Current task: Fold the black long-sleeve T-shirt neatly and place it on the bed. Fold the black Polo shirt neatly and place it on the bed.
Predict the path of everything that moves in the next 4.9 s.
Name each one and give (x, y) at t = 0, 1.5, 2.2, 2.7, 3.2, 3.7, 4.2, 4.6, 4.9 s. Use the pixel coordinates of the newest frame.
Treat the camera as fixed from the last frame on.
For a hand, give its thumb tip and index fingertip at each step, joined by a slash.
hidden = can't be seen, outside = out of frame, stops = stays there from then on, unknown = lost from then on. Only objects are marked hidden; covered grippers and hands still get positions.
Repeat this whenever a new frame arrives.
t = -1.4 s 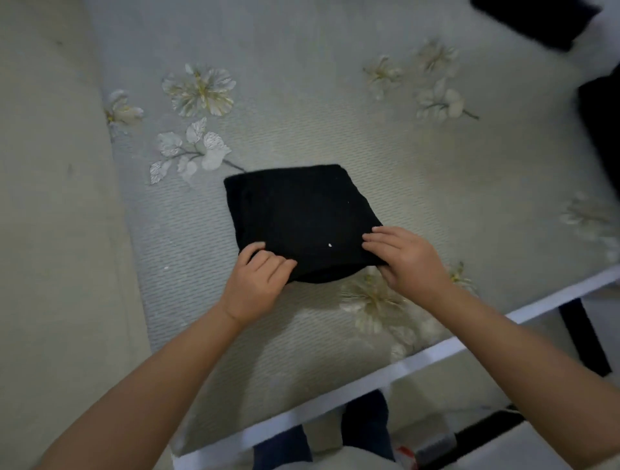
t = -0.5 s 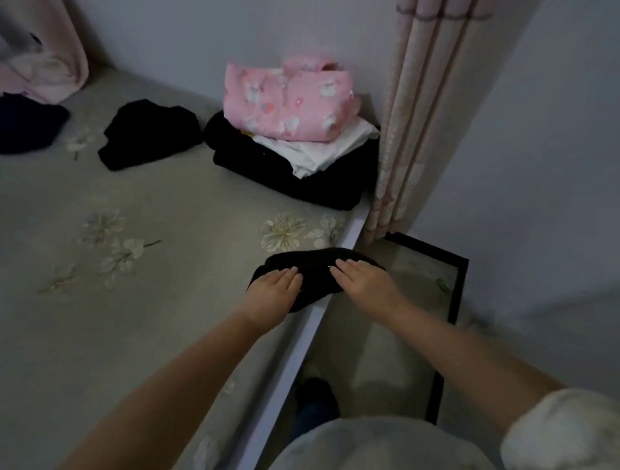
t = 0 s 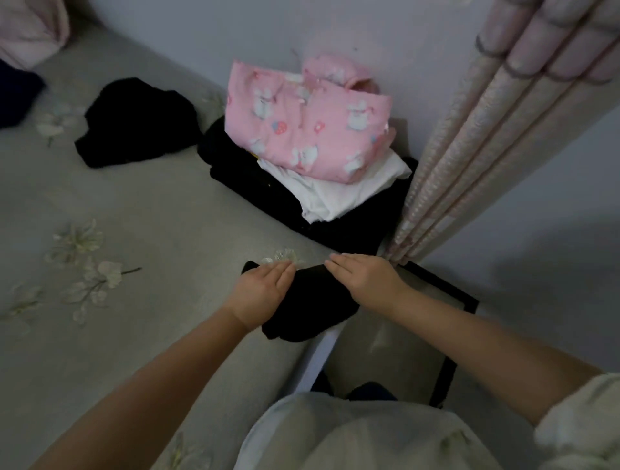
black long-sleeve T-shirt: (308, 300) (301, 140) (318, 119) (318, 119) (318, 119) hidden hidden hidden hidden
black polo shirt with orange trim: (138, 122) (138, 122) (138, 122) (138, 122) (138, 122) (144, 128) (136, 151) (146, 164) (151, 173)
left hand: (271, 302)/(284, 274) (335, 130)/(309, 118) (207, 211)/(169, 198) (54, 228)/outside (79, 203)/(51, 192) (123, 215)/(105, 214) (124, 215)/(104, 214) (140, 229)/(123, 224) (165, 273)/(148, 265)
right hand: (344, 274)/(330, 265) (365, 117)/(349, 97) (216, 164)/(190, 142) (105, 192)/(94, 163) (121, 152)/(122, 135) (141, 160)/(145, 147) (167, 208)/(166, 204) (164, 211)/(165, 205) (170, 214)/(169, 210)

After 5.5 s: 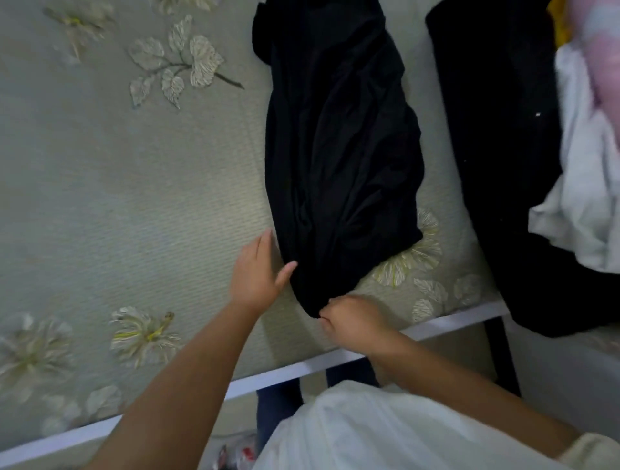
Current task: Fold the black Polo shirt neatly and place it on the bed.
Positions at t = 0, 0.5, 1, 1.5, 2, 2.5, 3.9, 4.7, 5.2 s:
black polo shirt with orange trim: (341, 150) (305, 183) (240, 288) (245, 300) (258, 292) (218, 307) (257, 296) hidden outside
left hand: (297, 257)/(272, 234) (176, 272)/(175, 272) (137, 384)/(140, 368) (191, 295)/(177, 271) (210, 236)/(213, 234) (94, 341)/(102, 344) (207, 247)/(194, 242) unknown
right hand: (316, 306)/(320, 309) (344, 257)/(344, 249) (321, 297)/(343, 264) (317, 357)/(296, 337) (308, 245)/(321, 215) (284, 267)/(282, 264) (280, 134)/(278, 121) unknown

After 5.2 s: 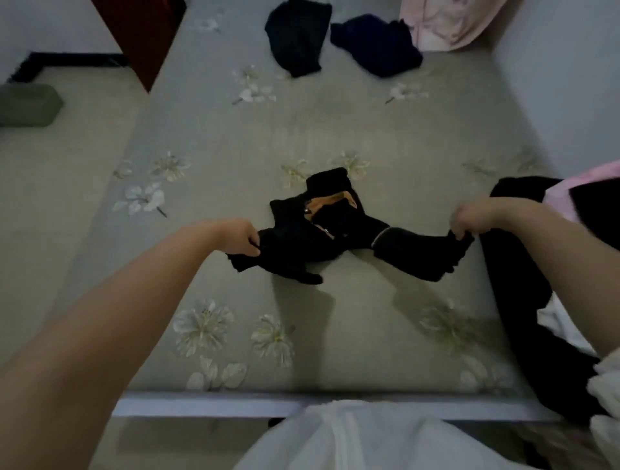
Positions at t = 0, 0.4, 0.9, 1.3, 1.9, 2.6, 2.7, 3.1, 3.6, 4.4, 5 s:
black polo shirt with orange trim: (325, 228) (307, 248) (312, 248) (303, 240) (245, 191) (164, 335) (179, 310) (205, 241) (217, 203) (240, 223) (234, 224)
left hand: (260, 250)/(253, 253) (274, 284)/(270, 282) (268, 248)/(262, 250) (251, 223)/(251, 228) (14, 110)/(34, 106) outside outside (97, 144)/(103, 146) (151, 129)/(156, 131) (181, 210)/(185, 203) (200, 265)/(184, 251)
right hand: (459, 236)/(464, 237) (366, 277)/(366, 281) (351, 241)/(360, 235) (356, 212)/(359, 214) (425, 75)/(425, 76) (314, 111)/(318, 114) (304, 142)/(305, 141) (300, 150)/(290, 144) (294, 133)/(285, 129) (304, 210)/(312, 213) (279, 256)/(291, 252)

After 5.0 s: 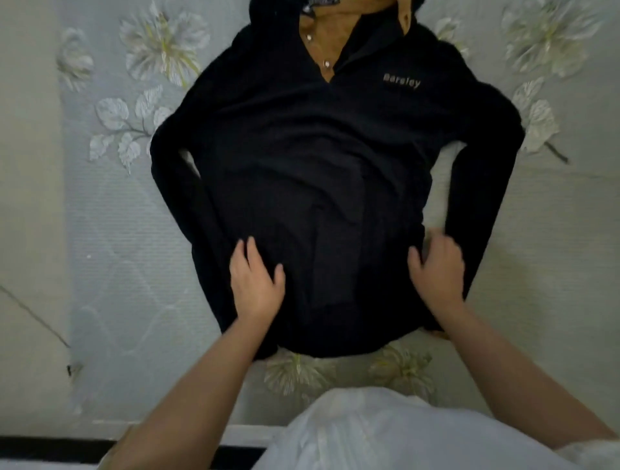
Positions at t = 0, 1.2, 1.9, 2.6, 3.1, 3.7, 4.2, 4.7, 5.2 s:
black polo shirt with orange trim: (325, 184) (327, 215) (333, 241) (331, 251) (327, 274) (308, 266) (305, 239) (318, 226) (325, 219)
left hand: (277, 264)/(245, 238) (261, 356)/(265, 348) (214, 386)/(222, 372) (320, 335)/(313, 294) (315, 309)/(303, 275) (228, 252)/(202, 228) (196, 178)/(210, 183) (242, 131)/(248, 140) (244, 161)/(251, 151)
right hand: (412, 249)/(428, 237) (422, 323)/(413, 308) (460, 381)/(439, 354) (472, 309)/(493, 297) outside (380, 223)/(380, 202) (422, 122)/(419, 107) (495, 90)/(497, 99) (431, 169)/(417, 156)

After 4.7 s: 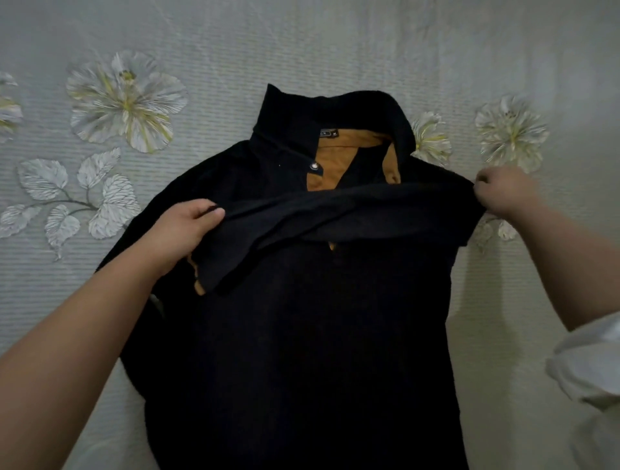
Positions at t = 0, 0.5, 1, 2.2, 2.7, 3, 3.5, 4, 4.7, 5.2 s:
black polo shirt with orange trim: (310, 320) (318, 312) (321, 315) (314, 302) (283, 351) (293, 399) (336, 357) (343, 336) (344, 310) (333, 323)
left hand: (223, 211)/(230, 221) (223, 244)/(232, 230) (230, 279)/(238, 237) (167, 413)/(165, 415) outside (147, 245)/(148, 228) (217, 290)/(226, 266) (222, 229)/(221, 193) (234, 195)/(226, 170) (220, 451)/(186, 415)
right hand: (481, 184)/(481, 190) (425, 255)/(413, 242) (429, 259)/(434, 251) (238, 373)/(226, 336) (245, 385)/(229, 344) (328, 323)/(336, 281) (344, 341)/(355, 304) (365, 299)/(343, 298) (463, 218)/(466, 222) (431, 427)/(454, 384)

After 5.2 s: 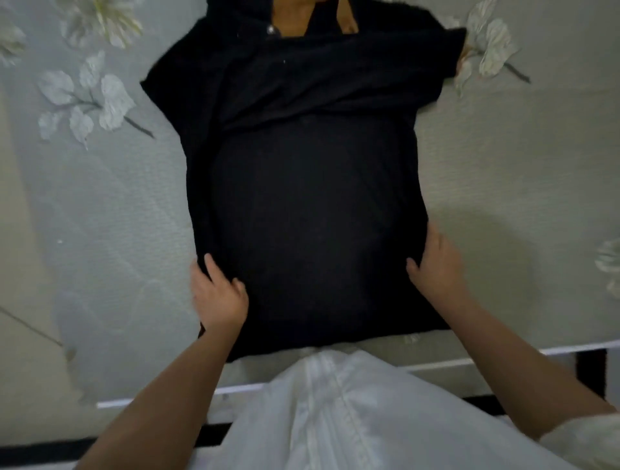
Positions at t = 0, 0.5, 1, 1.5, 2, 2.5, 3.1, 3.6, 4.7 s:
black polo shirt with orange trim: (310, 179) (312, 197) (306, 184) (303, 121) (310, 141) (295, 102) (298, 106) (298, 114) (221, 120)
left hand: (233, 282)/(203, 258) (219, 347)/(214, 321) (207, 237)/(193, 225) (182, 88)/(151, 77) (180, 83)/(181, 57) (128, 13)/(120, 29) (207, 186)/(187, 191) (192, 192)/(164, 182) (178, 220)/(170, 194)
right hand: (408, 260)/(431, 224) (456, 317)/(455, 318) (419, 206)/(424, 201) (445, 40)/(449, 34) (407, 56)/(396, 33) outside (403, 162)/(429, 164) (414, 109)/(416, 127) (271, 230)/(253, 218)

